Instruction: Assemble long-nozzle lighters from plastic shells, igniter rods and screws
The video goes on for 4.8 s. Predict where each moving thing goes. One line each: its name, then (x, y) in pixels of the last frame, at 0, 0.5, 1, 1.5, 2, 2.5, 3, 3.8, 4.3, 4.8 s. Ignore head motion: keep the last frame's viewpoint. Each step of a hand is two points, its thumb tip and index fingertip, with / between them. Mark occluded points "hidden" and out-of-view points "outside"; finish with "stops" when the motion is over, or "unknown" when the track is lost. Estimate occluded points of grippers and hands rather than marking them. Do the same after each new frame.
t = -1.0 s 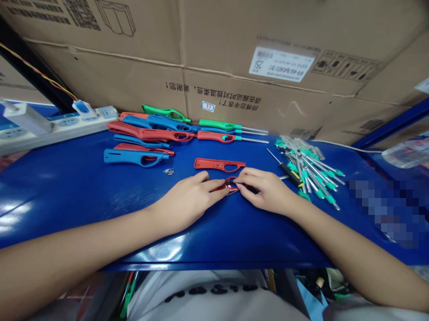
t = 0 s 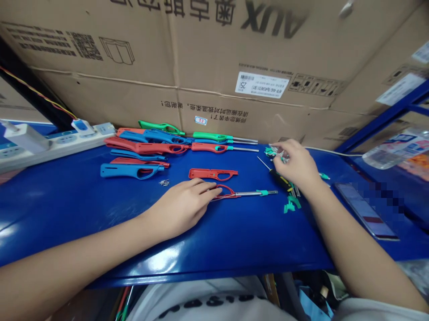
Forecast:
small green plastic trigger: hidden hidden hidden hidden hidden (249, 159) (228, 176) (231, 171) (242, 176) (240, 180)
right hand: (277, 157)/(269, 148) (275, 157)/(272, 150) (263, 158)/(265, 148) (264, 160)/(264, 153) (264, 160)/(262, 153) (256, 165)/(253, 166) (251, 173)/(247, 175) (238, 184)/(229, 173) (242, 178)/(240, 177) (244, 176)/(241, 177)

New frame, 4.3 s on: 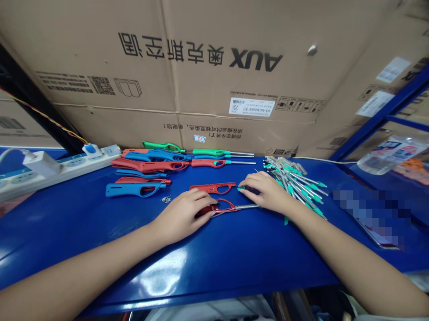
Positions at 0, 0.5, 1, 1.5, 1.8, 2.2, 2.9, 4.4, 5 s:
small green plastic trigger: (241, 189) (239, 194) (239, 194) (242, 192) (241, 192) (241, 189) (235, 194) (221, 211) (222, 211)
right hand: (241, 191)/(239, 190) (243, 189)/(240, 190) (244, 194)/(246, 195) (246, 190)/(250, 193) (241, 187)/(246, 189) (243, 188)/(245, 191) (240, 199)/(241, 199) (230, 213)/(227, 217) (233, 213)/(224, 212)

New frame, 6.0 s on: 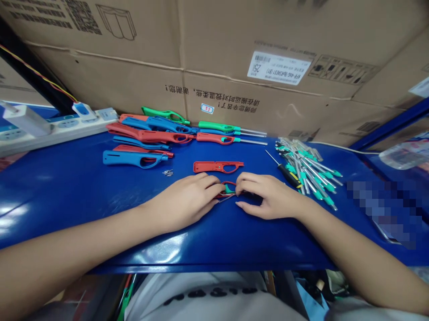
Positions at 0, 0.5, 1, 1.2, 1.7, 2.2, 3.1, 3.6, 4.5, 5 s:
right hand: (240, 205)/(238, 199) (241, 200)/(237, 198) (240, 200)/(237, 199) (242, 199)/(235, 198) (241, 200)/(235, 200) (241, 199)/(236, 201) (236, 206)/(223, 191) (267, 155)/(260, 139) (283, 146)/(287, 143) (279, 149)/(285, 146)

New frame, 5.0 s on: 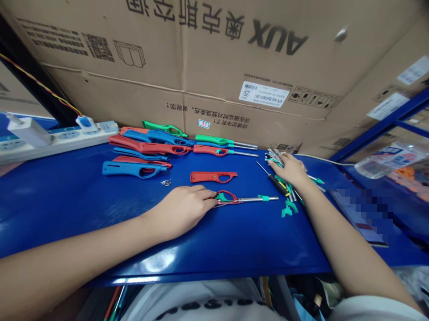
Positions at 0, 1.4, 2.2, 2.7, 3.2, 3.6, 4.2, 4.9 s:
red lighter shell half with metal nozzle: (223, 199) (222, 199) (209, 201) (209, 200) (213, 199) (215, 200) stops
clear lighter gas tank with valve: hidden (281, 158) (204, 179) (199, 180) (208, 190) (207, 192) (205, 195) (206, 196)
left hand: (210, 206)/(218, 205) (211, 206)/(217, 206) (213, 181)/(214, 186) (204, 179)/(205, 180) (211, 189)/(215, 194) (212, 196)/(218, 187) (214, 197)/(217, 195) (214, 198)/(218, 196)
right hand: (269, 161)/(274, 158) (269, 162)/(275, 161) (221, 208)/(212, 198) (223, 205)/(219, 204) (223, 199)/(223, 198) stops

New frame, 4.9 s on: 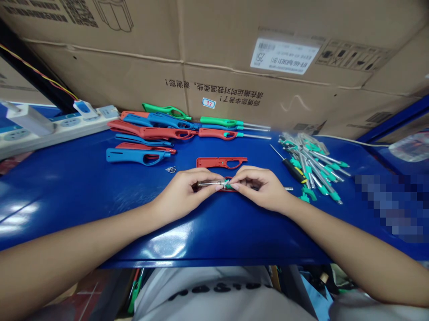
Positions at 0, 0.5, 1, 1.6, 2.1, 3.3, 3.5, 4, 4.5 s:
right hand: (233, 186)/(231, 187) (232, 187)/(229, 188) (232, 188)/(230, 190) (232, 185)/(234, 186) (232, 184)/(233, 186) (230, 186)/(234, 187) (229, 186)/(233, 188) (229, 187)/(233, 188) (235, 175)/(236, 181)

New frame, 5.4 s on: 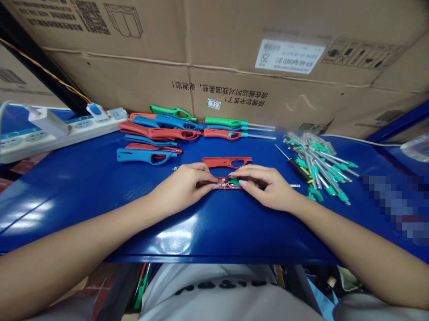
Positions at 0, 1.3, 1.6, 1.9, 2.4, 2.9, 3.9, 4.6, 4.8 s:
red lighter shell half with metal nozzle: (225, 184) (231, 183) (230, 183) (229, 183) (233, 181) (232, 182) (237, 184) stops
clear lighter gas tank with valve: (214, 184) (218, 184) (218, 183) (218, 184) (220, 184) (221, 185) (225, 184) stops
left hand: (219, 185)/(224, 184) (220, 184)/(223, 184) (220, 184)/(223, 184) (221, 186)/(223, 185) (220, 185)/(224, 184) (222, 188)/(229, 185) (221, 195)/(239, 189) stops
right hand: (241, 183)/(230, 179) (241, 193)/(226, 187) (241, 193)/(226, 187) (241, 193)/(226, 188) (240, 195)/(226, 185) (242, 189)/(232, 186) (245, 186)/(238, 182) (247, 185)/(237, 181) (252, 177)/(238, 173)

